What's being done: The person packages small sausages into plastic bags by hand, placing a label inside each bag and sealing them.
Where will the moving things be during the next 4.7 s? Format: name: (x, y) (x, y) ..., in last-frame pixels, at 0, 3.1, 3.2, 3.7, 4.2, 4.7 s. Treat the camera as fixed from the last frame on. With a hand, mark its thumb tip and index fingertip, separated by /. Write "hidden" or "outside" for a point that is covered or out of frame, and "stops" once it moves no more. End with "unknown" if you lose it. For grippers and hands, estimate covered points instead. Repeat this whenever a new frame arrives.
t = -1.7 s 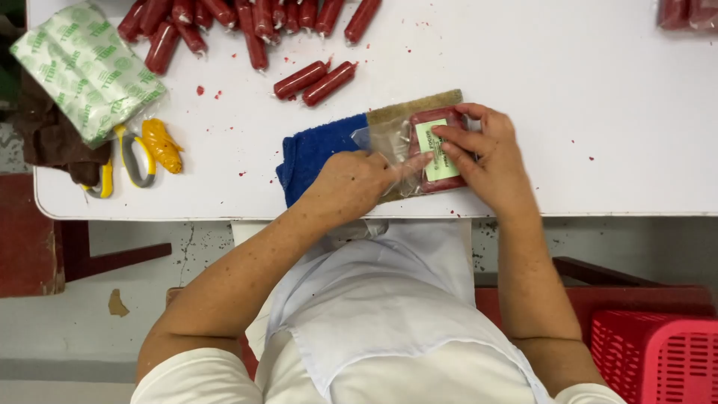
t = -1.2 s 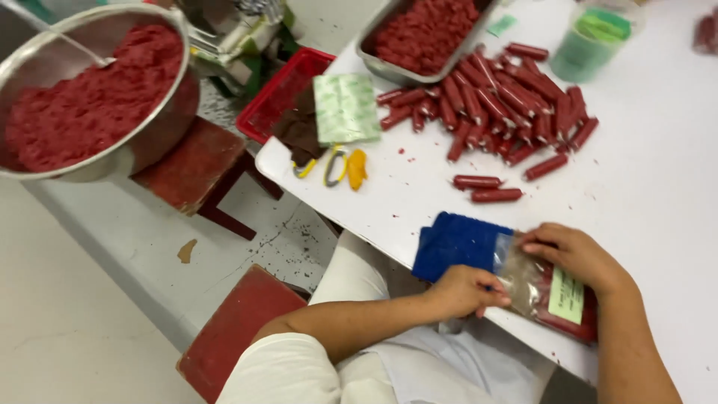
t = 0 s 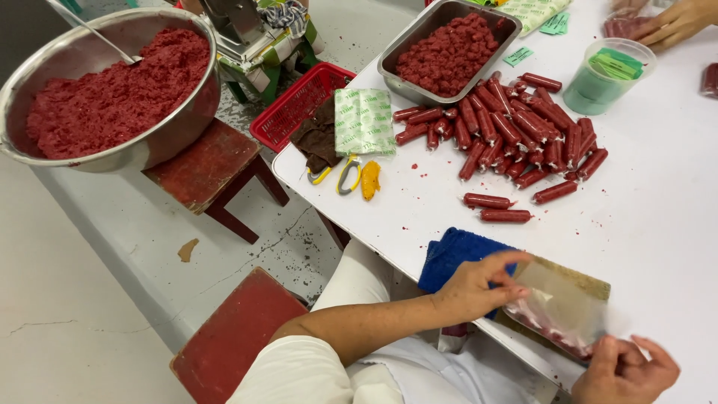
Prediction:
clear plastic sausage bag: hidden hidden (425, 247) (596, 295) (600, 311) (588, 289)
left hand: (525, 295)/(529, 258) (388, 179)/(399, 176) (430, 244)/(451, 240) (539, 328)/(560, 304) (566, 288)/(547, 294) (493, 228)/(500, 222)
right hand: (611, 341)/(641, 344) (558, 350)/(596, 325) (507, 355)/(564, 297) (627, 302)/(664, 309) unknown

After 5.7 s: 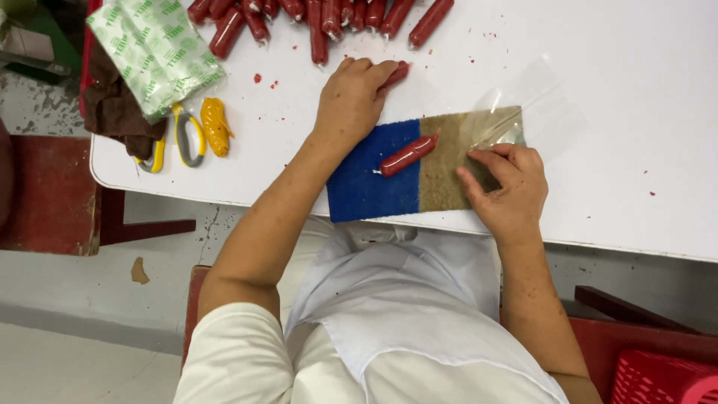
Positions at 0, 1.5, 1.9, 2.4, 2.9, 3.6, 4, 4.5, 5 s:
clear plastic sausage bag: (522, 118) (512, 101) (499, 101) (504, 104) (511, 116) (509, 102) (504, 146) (493, 176) (470, 167)
small red sausage: (408, 155) (408, 155) (408, 155) (408, 155) (408, 155) (421, 183) (450, 222) hidden hidden
small red sausage: (388, 79) (402, 155) (402, 155) (402, 155) (402, 155) (411, 166) (438, 209) hidden hidden
small red sausage: hidden (412, 100) (398, 147) (395, 148) (395, 148) (404, 157) (437, 199) hidden hidden
small red sausage: hidden hidden hidden (318, 15) (384, 137) (391, 156) (433, 191) hidden hidden
left hand: (381, 90)/(397, 66) (431, 98)/(430, 90) (399, 158)/(389, 136) (326, 49)/outside (382, 152)/(388, 121) (400, 195)/(415, 135) (434, 232)/(447, 174) (437, 216)/(444, 172) (409, 224)/(436, 151)
right hand: (466, 164)/(473, 151) (488, 171)/(466, 151) (478, 169)/(461, 154) (475, 167)/(462, 154) (476, 172)/(458, 158) (481, 179)/(472, 132) (478, 216)/(472, 156) (449, 216)/(432, 170) (417, 211)/(417, 162)

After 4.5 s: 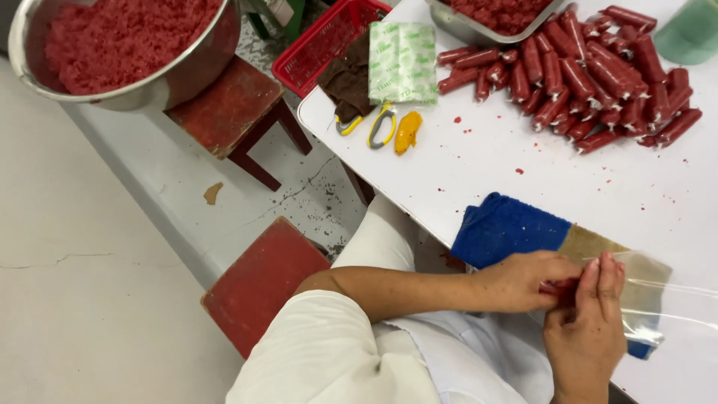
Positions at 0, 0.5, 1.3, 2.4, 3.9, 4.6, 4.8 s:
clear plastic sausage bag: (639, 301) (620, 281) (580, 242) (582, 233) (582, 259) (588, 264) (570, 258)
left hand: (559, 304)/(590, 272) (536, 293)/(590, 251) (557, 269)/(576, 249) (519, 194)/(533, 167) (541, 267)/(555, 263) (528, 256)/(521, 258) (509, 285)/(501, 289)
right hand: (573, 309)/(592, 262) (546, 287)/(584, 248) (618, 270)/(635, 253) unknown

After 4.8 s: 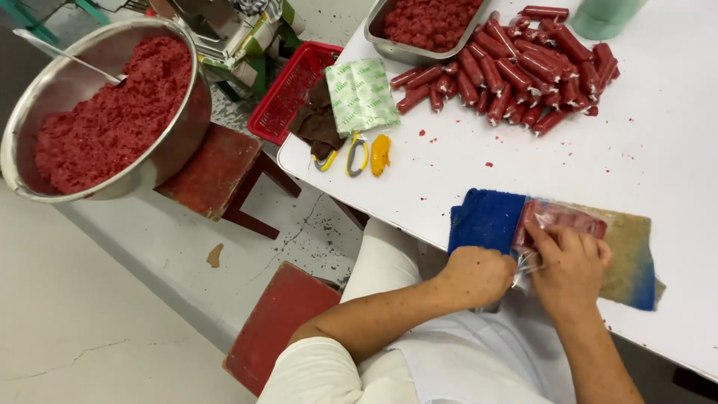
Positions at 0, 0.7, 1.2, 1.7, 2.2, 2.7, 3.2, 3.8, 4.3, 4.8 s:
clear plastic sausage bag: (552, 233) (545, 241) (554, 246) (526, 246) (545, 243) (544, 249) (549, 258) stops
light green paper label: hidden hidden hidden hidden hidden hidden hidden hidden (525, 260) (491, 209)
left hand: (504, 272)/(499, 277) (546, 245)/(556, 229) (570, 271)/(565, 229) (504, 229)/(483, 188) (549, 241)/(535, 167) (485, 254)/(491, 208) (435, 203)/(431, 184) (432, 195)/(438, 187) (516, 255)/(514, 245) (488, 207)/(485, 196)
right hand: (527, 241)/(531, 225) (555, 297)/(554, 288) (543, 296)/(545, 286) (550, 277)/(581, 241) (542, 269)/(586, 217) (581, 233)/(608, 187) unknown

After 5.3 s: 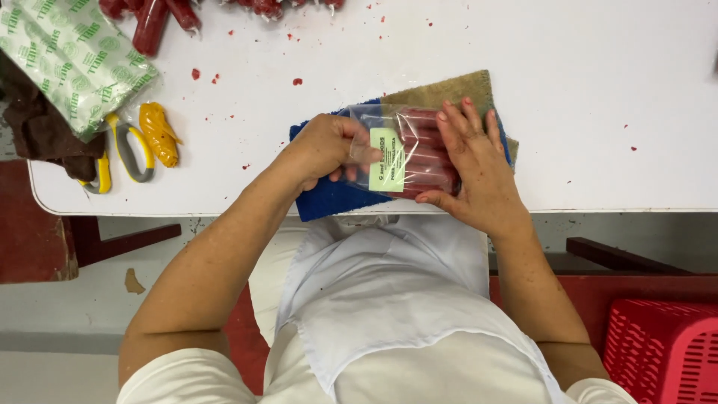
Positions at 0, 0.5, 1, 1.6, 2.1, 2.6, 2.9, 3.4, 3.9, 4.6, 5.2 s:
clear plastic sausage bag: (406, 150) (402, 153) (418, 152) (407, 155) (431, 177) (434, 214) (429, 180) (425, 167) outside outside hidden
light green paper label: (386, 159) (391, 159) (433, 150) (430, 155) hidden hidden hidden hidden outside hidden hidden
blue and tan cloth: (398, 141) (398, 141) (398, 141) (398, 141) (398, 141) (398, 141) (398, 141) (398, 141) (398, 141) (398, 141) (390, 162)
left hand: (382, 153)/(365, 151) (389, 152)/(378, 148) (421, 149)/(404, 151) (357, 181)/(352, 164) (387, 198)/(380, 167) (392, 226)/(396, 214) (436, 245)/(441, 248) (412, 192)/(416, 153) (406, 172)/(417, 156) (401, 159)/(411, 149) (210, 170)/(210, 158)
right hand: (416, 199)/(438, 116) (417, 198)/(443, 114) (421, 200)/(448, 112) (376, 116)/(378, 109) (497, 181)/(478, 184) (496, 204)/(490, 196) (482, 174)/(530, 132) (441, 191)/(505, 105) outside (716, 136)/outside (369, 188)/(356, 161)

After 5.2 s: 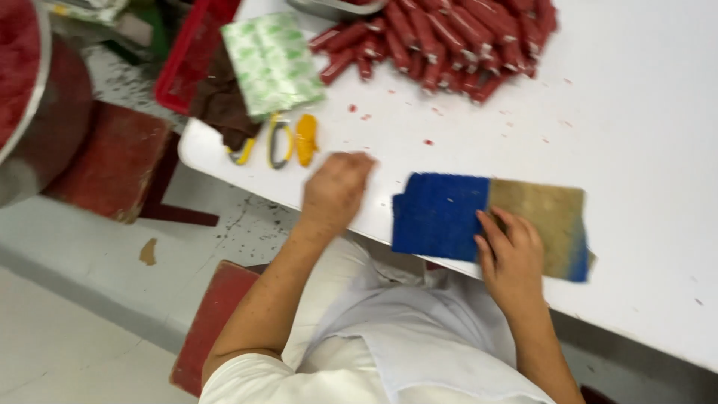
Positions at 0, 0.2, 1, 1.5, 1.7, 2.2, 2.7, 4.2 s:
clear plastic sausage bag: hidden hidden hidden (446, 290) (556, 243) (564, 237) (557, 212) (606, 201)
handful of red sausages: hidden hidden hidden hidden hidden (548, 33) (561, 19) (499, 135)
left hand: (368, 174)/(374, 165) (272, 123)/(279, 117) (293, 115)/(307, 104) (485, 276)/(525, 239) (447, 233)/(526, 194) (550, 227)/(535, 232) (576, 30)/(559, 34) (503, 165)/(533, 137)
right hand: (479, 236)/(480, 211) (476, 232)/(476, 212) (484, 240)/(485, 217) (455, 288)/(500, 223) (573, 243)/(674, 198) (580, 258)/(627, 244) (533, 246)/(541, 245) (568, 251)/(558, 233)

